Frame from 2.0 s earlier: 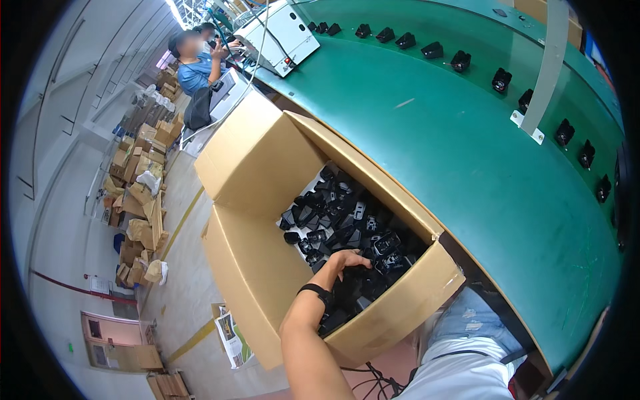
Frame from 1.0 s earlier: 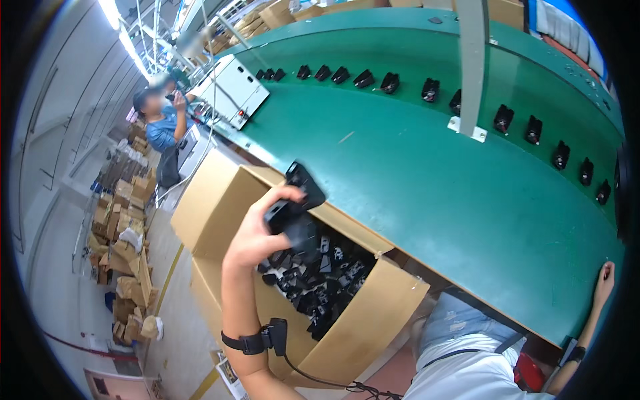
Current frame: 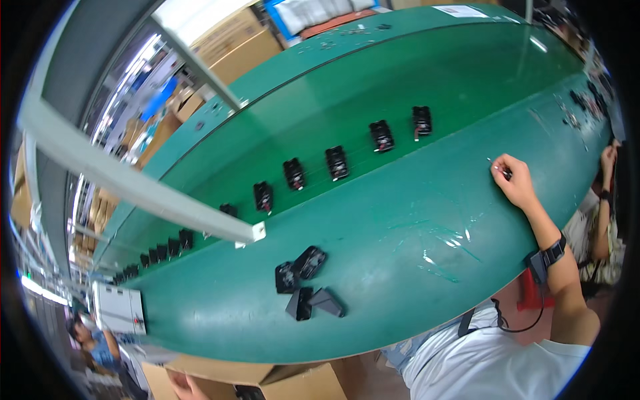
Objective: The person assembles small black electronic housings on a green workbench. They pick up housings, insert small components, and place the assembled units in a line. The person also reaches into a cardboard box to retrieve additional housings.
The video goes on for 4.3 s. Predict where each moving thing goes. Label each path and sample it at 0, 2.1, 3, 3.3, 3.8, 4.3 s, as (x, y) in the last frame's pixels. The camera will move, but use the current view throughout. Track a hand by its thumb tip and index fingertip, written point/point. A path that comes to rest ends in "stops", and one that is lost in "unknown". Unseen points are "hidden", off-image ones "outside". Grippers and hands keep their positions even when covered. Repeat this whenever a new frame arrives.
second bunch of black housings: hidden hidden hidden outside (237, 326) (270, 309)
left hand: (192, 375)/(176, 370) (168, 359)/(161, 350) outside/(282, 393) outside (244, 330)/(224, 295) (278, 298)/(262, 277)

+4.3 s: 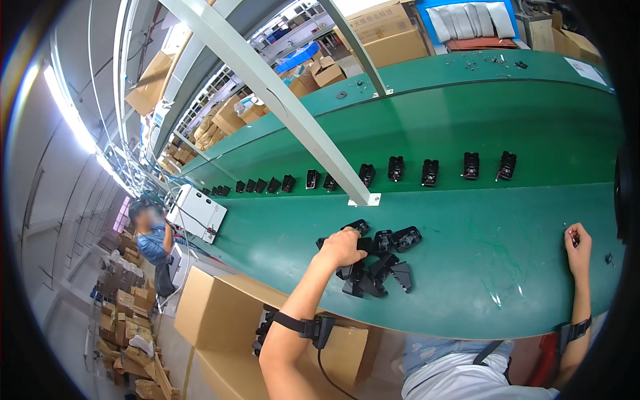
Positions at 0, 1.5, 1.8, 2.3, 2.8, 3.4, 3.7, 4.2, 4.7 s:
black plastic housing: hidden (498, 231) (507, 238) (506, 235) (510, 233) (514, 232) (521, 242) stops
small black wired component: (575, 239) (524, 229) (527, 234) (524, 235) (526, 230) stops
left hand: (362, 257)/(357, 236) (506, 220)/(505, 215) (514, 232)/(517, 223) (518, 238)/(513, 220) (514, 242)/(512, 215) (519, 242)/(520, 213) (525, 254)/(527, 218) (515, 252)/(529, 216) (518, 249)/(529, 217)
right hand: (570, 232)/(571, 236) (530, 235)/(526, 215) (529, 235)/(528, 220) (528, 237)/(528, 230) (532, 233)/(533, 226) (532, 231)/(534, 228) (528, 233)/(532, 231) (526, 235)/(530, 233) (526, 234)/(529, 218)

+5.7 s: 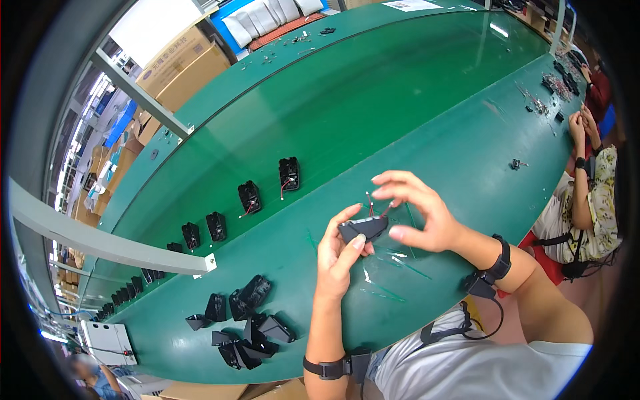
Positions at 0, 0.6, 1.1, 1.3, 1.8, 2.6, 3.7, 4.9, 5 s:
black plastic housing: (363, 230) (379, 227) (380, 226) (375, 221) (321, 150) (286, 177) stops
black plastic housing: hidden hidden hidden hidden hidden hidden (280, 274) (356, 238) (358, 239)
small black wired component: hidden hidden hidden hidden (378, 213) (358, 226) (365, 208) (372, 225) (371, 223)
left hand: (363, 238)/(356, 207) (359, 224)/(374, 214) (357, 219)/(360, 202) (351, 218)/(347, 200) (292, 223)/(285, 217) (287, 301)/(256, 287) (295, 275)/(279, 273) (366, 248)/(354, 239) (368, 248)/(356, 236)
right hand: (391, 229)/(380, 197) (392, 230)/(378, 204) (390, 241)/(378, 219) (381, 249)/(374, 219) (325, 174)/(318, 158) (365, 241)/(355, 230) (368, 218)/(364, 209) (377, 228)/(374, 219) (378, 226)/(375, 218)

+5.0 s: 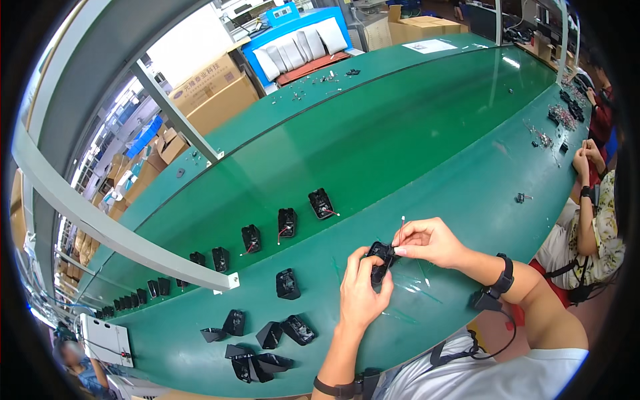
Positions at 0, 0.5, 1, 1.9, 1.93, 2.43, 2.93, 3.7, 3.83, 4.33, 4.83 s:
black plastic housing: (380, 263) (386, 259) (391, 268) (392, 263) (393, 264) (391, 262) (380, 273) (374, 275) (382, 269) (369, 248) (371, 170)
small black wired component: (391, 251) (396, 258) (398, 277) (388, 276) (388, 276) hidden hidden hidden hidden hidden hidden
left hand: (388, 272)/(379, 261) (396, 274)/(378, 250) (381, 270)/(386, 249) (370, 271)/(372, 250) (371, 271)/(372, 250) (387, 268)/(385, 251) (387, 259)/(389, 241) unknown
right hand: (399, 251)/(397, 245) (407, 254)/(405, 249) (407, 272)/(407, 268) (402, 275)/(402, 270) (402, 275)/(402, 270) (402, 277)/(400, 273) (408, 285)/(402, 269) (405, 281)/(399, 259) (405, 281)/(405, 263) (395, 246)/(387, 229) (398, 201)/(387, 181)

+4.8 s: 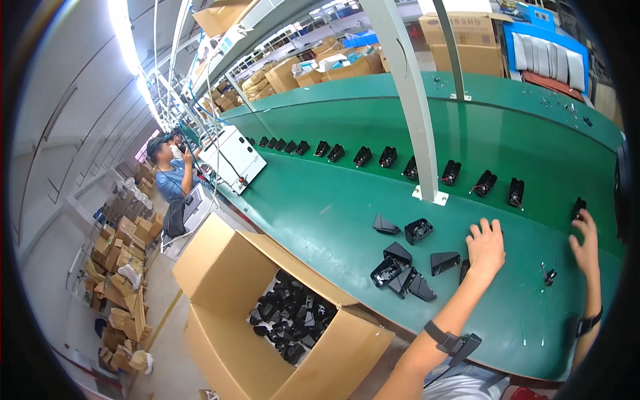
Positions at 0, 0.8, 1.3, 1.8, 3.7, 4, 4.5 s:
black plastic housing: (484, 238) (541, 258) (543, 271) (547, 268) (552, 269) stops
small black wired component: (550, 275) (551, 291) (546, 282) (536, 279) (535, 290) (537, 289) hidden
left hand: (498, 254)/(491, 226) (531, 272)/(542, 245) (543, 283)/(545, 268) (542, 284)/(547, 269) (545, 267)/(549, 260) (547, 272)/(550, 266) (547, 274)/(551, 261)
right hand: (570, 250)/(575, 228) (558, 276)/(557, 273) (559, 280)/(560, 274) (547, 281)/(550, 275) (552, 292)/(555, 287) (550, 292)/(555, 287) (544, 301)/(550, 285)

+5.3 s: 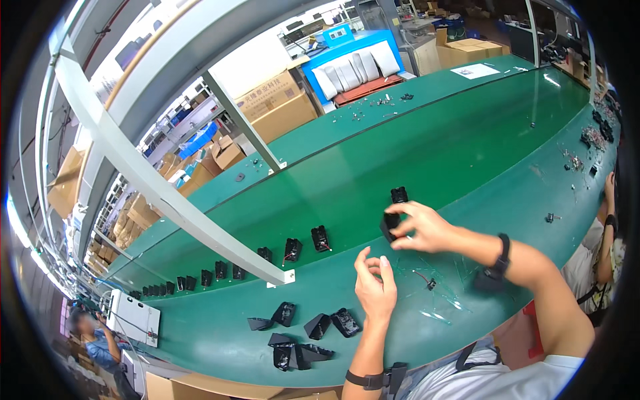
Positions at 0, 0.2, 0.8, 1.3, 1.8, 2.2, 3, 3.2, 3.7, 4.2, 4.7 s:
black plastic housing: (391, 227) (357, 217) (348, 225) (348, 225) (348, 225) (348, 225) (348, 225) (348, 225) (348, 225) (348, 225) hidden
black plastic housing: (345, 322) (345, 322) (345, 322) (344, 328) (430, 284) (430, 275) (429, 270) (431, 270) (434, 271) (432, 275) hidden
small black wired component: (431, 284) (431, 284) (431, 284) (419, 281) (447, 244) (445, 253) (442, 258) (440, 269) hidden hidden hidden
left hand: (384, 260)/(368, 249) (384, 264)/(376, 253) (395, 294)/(374, 276) (347, 334)/(343, 308) (438, 299)/(429, 260) (443, 293)/(420, 256) (440, 283)/(423, 250) (441, 283)/(425, 250) (442, 289)/(423, 249) (433, 292)/(422, 253) (423, 283)/(406, 253)
right hand: (394, 251)/(393, 237) (360, 234)/(361, 222) (443, 268)/(439, 261) (421, 288)/(415, 284) (447, 248)/(443, 236) (447, 259)/(445, 253) (448, 267)/(444, 260) (445, 276)/(444, 269) (439, 286)/(438, 281) (424, 291)/(425, 289) (420, 288)/(424, 284)

